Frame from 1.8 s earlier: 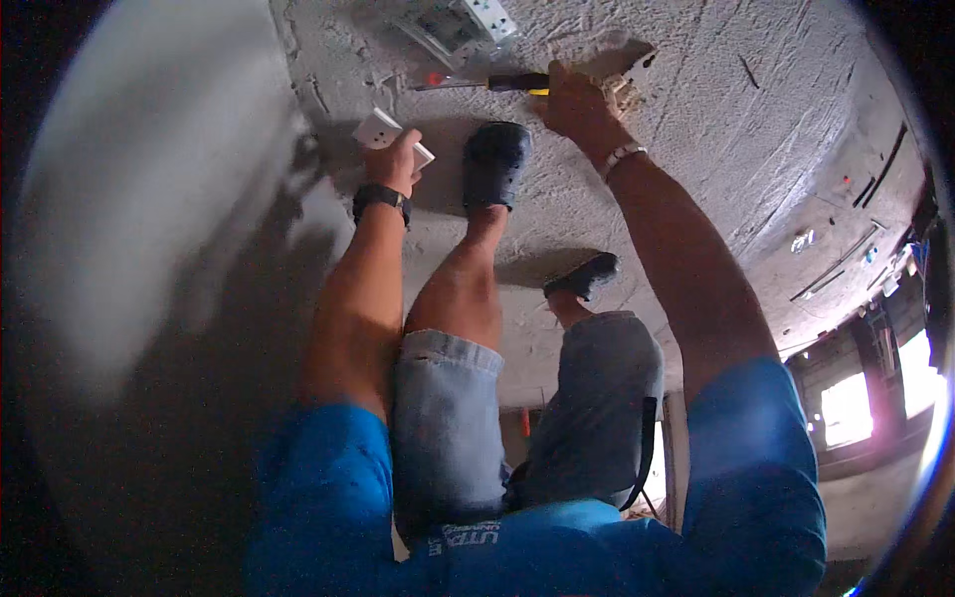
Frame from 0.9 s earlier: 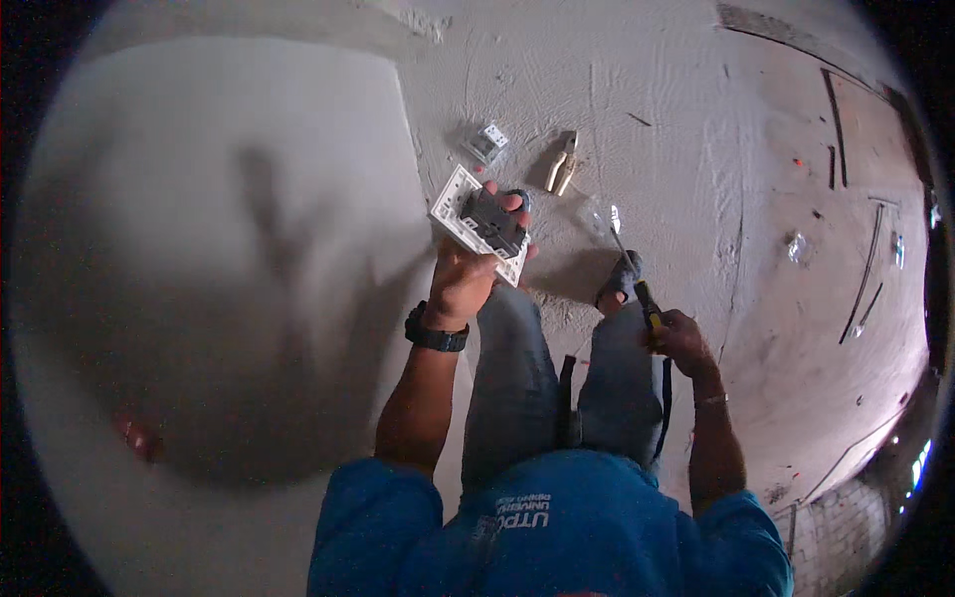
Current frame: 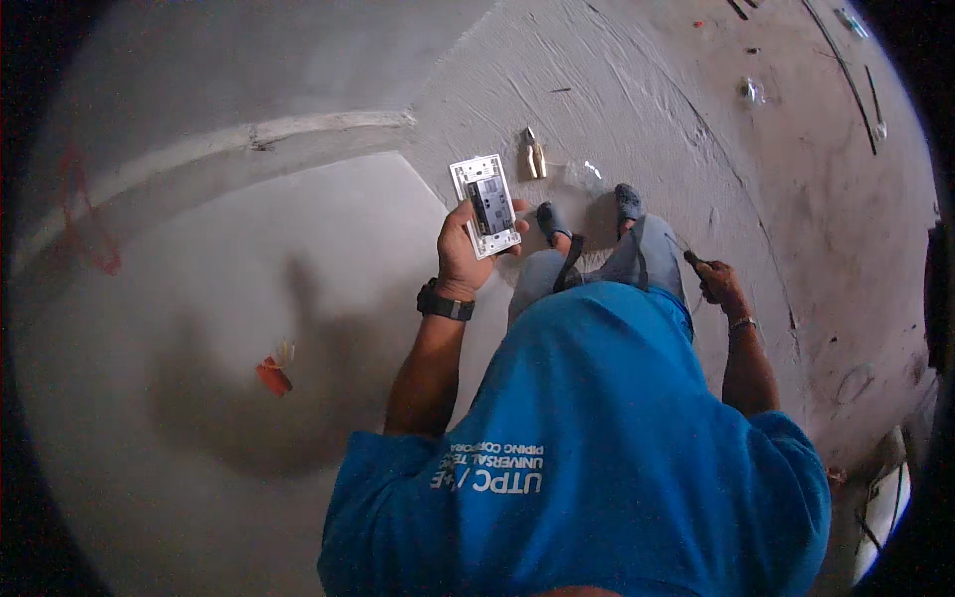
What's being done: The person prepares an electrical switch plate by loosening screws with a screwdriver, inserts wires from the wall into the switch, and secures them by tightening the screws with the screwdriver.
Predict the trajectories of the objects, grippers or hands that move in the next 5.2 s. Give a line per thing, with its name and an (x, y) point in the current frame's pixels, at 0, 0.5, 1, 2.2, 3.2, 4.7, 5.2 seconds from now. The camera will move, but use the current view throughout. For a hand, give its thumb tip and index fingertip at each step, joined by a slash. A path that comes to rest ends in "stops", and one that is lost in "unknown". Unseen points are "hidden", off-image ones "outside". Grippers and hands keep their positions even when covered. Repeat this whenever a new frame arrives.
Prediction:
white switch plate with black back: (486, 206) (487, 209) (457, 213) (416, 210) (401, 203) (389, 213) (342, 199)
black and yellow screwdriver: (692, 260) (693, 259) (639, 160) (556, 207) (557, 186) (545, 202) (466, 125)
left hand: (464, 198)/(500, 184) (459, 198)/(501, 187) (465, 233)/(460, 191) (366, 235)/(365, 196) (394, 234)/(378, 189) (383, 225)/(375, 193) (346, 205)/(333, 186)
right hand: (701, 264)/(699, 270) (699, 262)/(700, 271) (707, 143)/(680, 148) (648, 198)/(617, 169) (670, 172)/(630, 144) (601, 205)/(602, 193) (565, 28)/(531, 48)

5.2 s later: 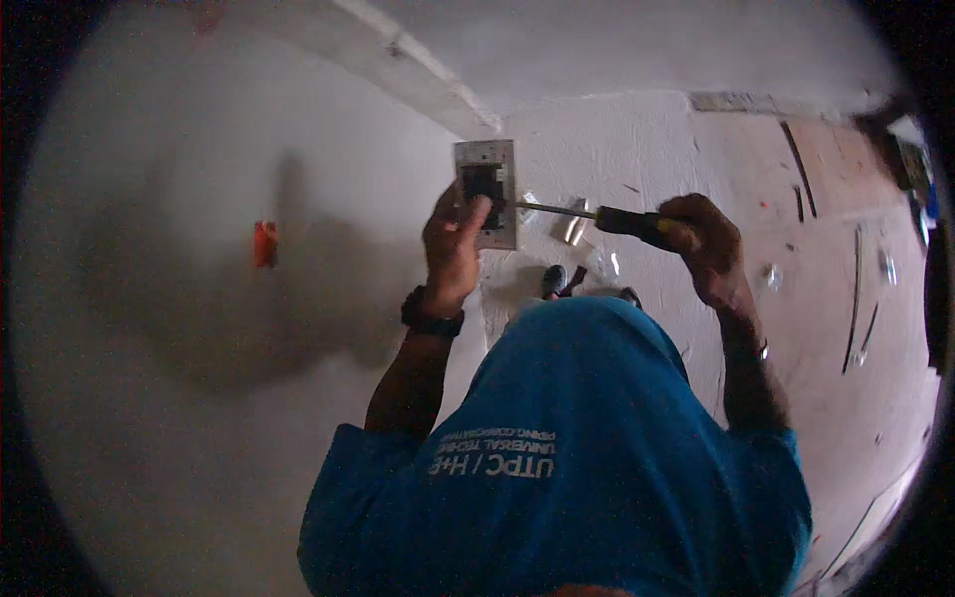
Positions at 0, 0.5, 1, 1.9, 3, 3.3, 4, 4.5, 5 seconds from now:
white switch plate with black back: (485, 193) (507, 195) (474, 196) (578, 173) (637, 179) (633, 177) (623, 173) stops
black and yellow screwdriver: (607, 219) (627, 196) (608, 184) (669, 218) (715, 209) (719, 202) (729, 200) (734, 195) (749, 183)
left hand: (490, 201)/(481, 177) (505, 205)/(493, 184) (475, 205)/(462, 184) (594, 210)/(551, 135) (654, 219)/(609, 149) (652, 214)/(609, 146) (649, 212)/(597, 149) (643, 210)/(592, 150) (639, 206)/(611, 152)
right hand: (695, 219)/(665, 202) (698, 177)/(671, 189) (672, 151)/(652, 164) (722, 207)/(688, 227) (775, 202)/(742, 208) (777, 193)/(744, 206) (783, 197)/(756, 200) (807, 179)/(771, 183) (814, 192)/(794, 172)

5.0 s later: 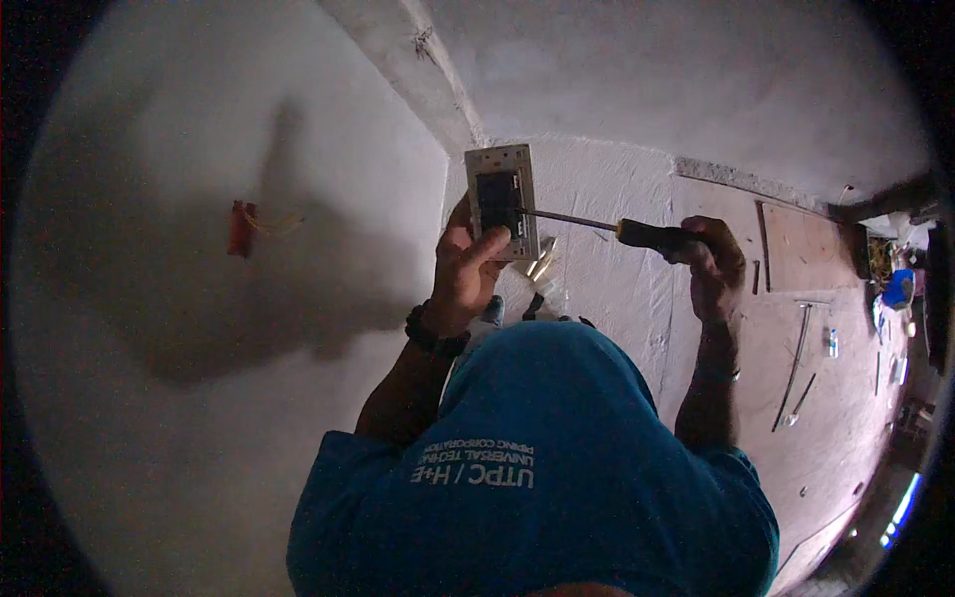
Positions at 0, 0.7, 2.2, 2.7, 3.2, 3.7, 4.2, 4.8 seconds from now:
white switch plate with black back: (501, 203) (505, 199) (487, 178) (435, 194) (433, 198) (438, 202) (448, 196) (438, 198)
black and yellow screwdriver: (627, 231) (607, 248) (533, 257) (478, 254) (476, 251) (468, 258) (476, 253) (479, 248)
pair of yellow wires: (273, 225) (273, 225) (273, 225) (333, 230) (414, 207) (413, 193) (335, 207) (420, 186)
left hand: (505, 232)/(498, 184) (515, 237)/(502, 200) (362, 213)/(352, 189) (357, 232)/(352, 229) (407, 217)/(404, 213) (416, 211)/(415, 204) (412, 217)/(408, 215) (425, 204)/(421, 205)
right hand: (692, 247)/(681, 229) (626, 175)/(601, 172) (551, 175)/(471, 194) (478, 181)/(424, 201) (469, 187)/(419, 212) (482, 184)/(424, 208) (488, 185)/(435, 203) (477, 189)/(439, 216)

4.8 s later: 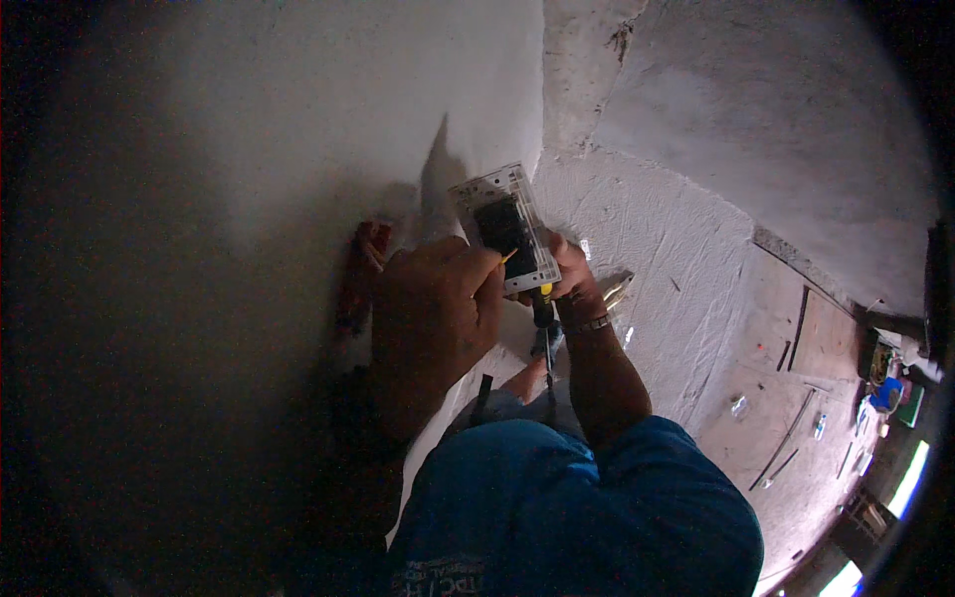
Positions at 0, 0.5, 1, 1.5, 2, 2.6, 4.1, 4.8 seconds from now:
white switch plate with black back: (506, 228) (503, 228) (511, 227) (504, 225) (507, 224) (521, 237) (536, 228) (520, 248)
black and yellow screwdriver: (545, 315) (546, 312) (551, 312) (551, 313) (557, 309) (593, 321) (613, 291) (569, 268)
pair of yellow wires: (504, 258) (502, 251) (507, 250) (502, 249) (504, 246) (377, 251) (368, 242) (391, 249)
left hand: (496, 266)/(490, 264) (495, 260)/(489, 260) (495, 257)/(488, 257) (492, 260)/(485, 259) (492, 259)/(486, 257) (492, 264)/(489, 264) (492, 257)/(495, 253) (481, 308)/(484, 289)
right hand: (566, 238)/(499, 249) (565, 241)/(495, 254) (571, 240)/(500, 253) (566, 240)/(497, 250) (562, 244)/(500, 246) (553, 265)/(521, 228) (554, 266)/(525, 234) (551, 309)/(516, 251)

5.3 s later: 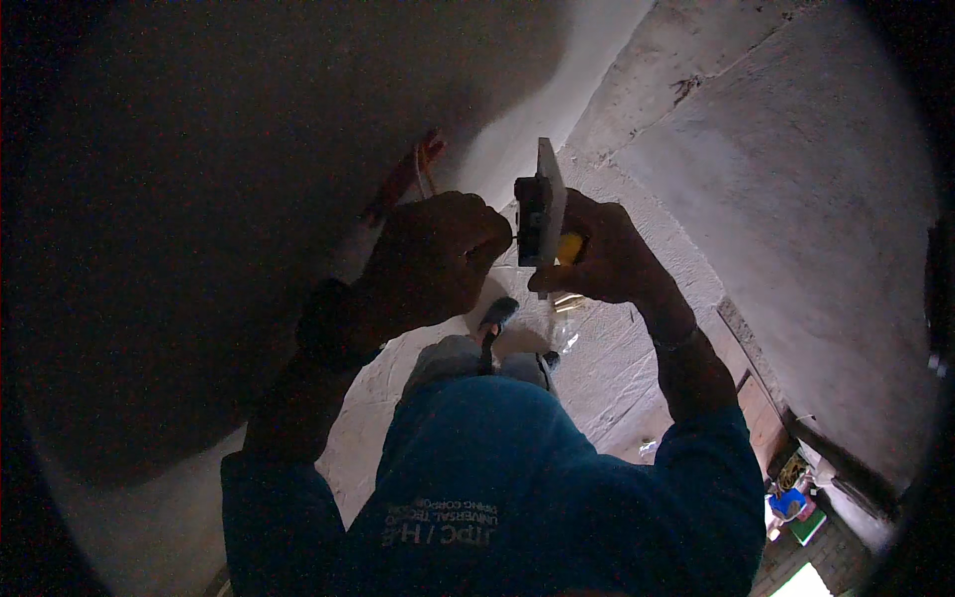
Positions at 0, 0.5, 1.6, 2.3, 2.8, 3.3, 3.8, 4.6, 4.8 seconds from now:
white switch plate with black back: (542, 216) (539, 229) (553, 196) (556, 200) (546, 204) (544, 207) (557, 187) (535, 244) (539, 237)
black and yellow screwdriver: (573, 257) (602, 299) (587, 235) (626, 275) (626, 275) (621, 279) (626, 277) hidden hidden
pair of yellow wires: (425, 179) (425, 176) (433, 173) (441, 156) (441, 161) (415, 191) stops
left hand: (496, 245)/(501, 238) (490, 248)/(498, 243) (504, 230)/(506, 225) (512, 219)/(512, 212) (517, 218)/(511, 216) (503, 248)/(502, 224) (531, 198)/(533, 166) (532, 239)/(516, 189) (535, 245)/(524, 190)
right hand: (534, 280)/(532, 207) (535, 280)/(529, 233) (542, 266)/(538, 174) (551, 242)/(542, 208) (547, 228)/(543, 232) (544, 227)/(539, 225) (552, 207)/(556, 207) (499, 186)/(479, 162) (487, 181)/(475, 161)

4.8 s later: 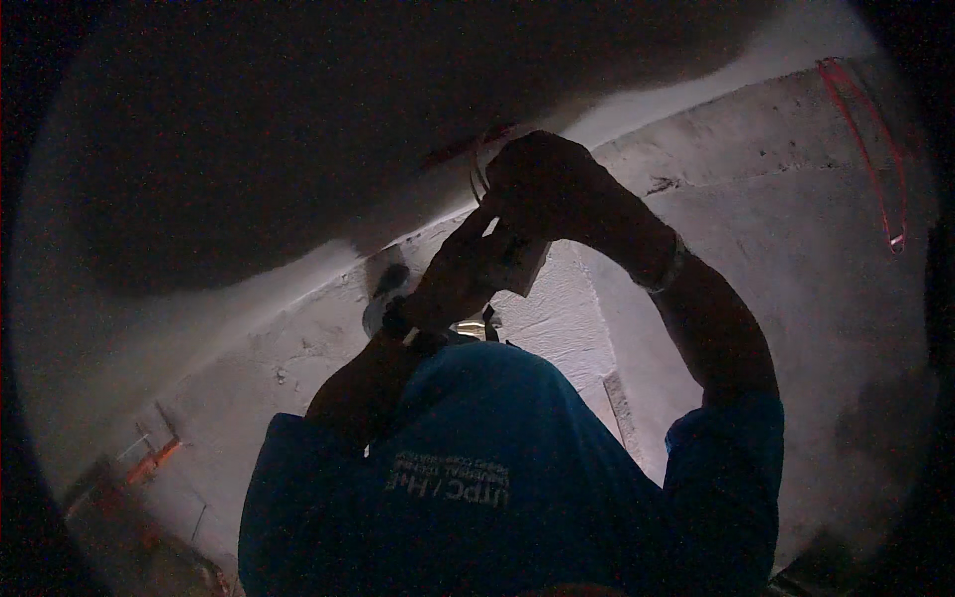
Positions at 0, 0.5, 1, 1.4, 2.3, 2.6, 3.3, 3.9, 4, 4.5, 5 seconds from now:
white switch plate with black back: (518, 261) (506, 259) (473, 211) (472, 216) (485, 221) (483, 221) (482, 220) (478, 225) (494, 230) (489, 223) (504, 222)
black and yellow screwdriver: hidden hidden (587, 328) (623, 263) (608, 243) (597, 240) (593, 219) (574, 218) (591, 226) (586, 213) (602, 224)
left hand: (509, 267)/(525, 217) (505, 249)/(508, 223) (430, 193)/(478, 194) (431, 200)/(468, 198) (451, 207)/(483, 207) (452, 207)/(479, 210) (478, 226)/(484, 217) (487, 248)/(486, 226) (490, 242)/(491, 223) (488, 234)/(493, 221) (491, 232)/(486, 216)
right hand: (502, 197)/(499, 176) (502, 198)/(494, 181) (650, 268)/(628, 267) (691, 284)/(711, 256) (669, 265)/(689, 225) (653, 272)/(655, 231) (650, 213)/(676, 144) (629, 227)/(642, 157) (638, 223)/(663, 155) (639, 225)/(670, 152) (642, 246)/(634, 196)

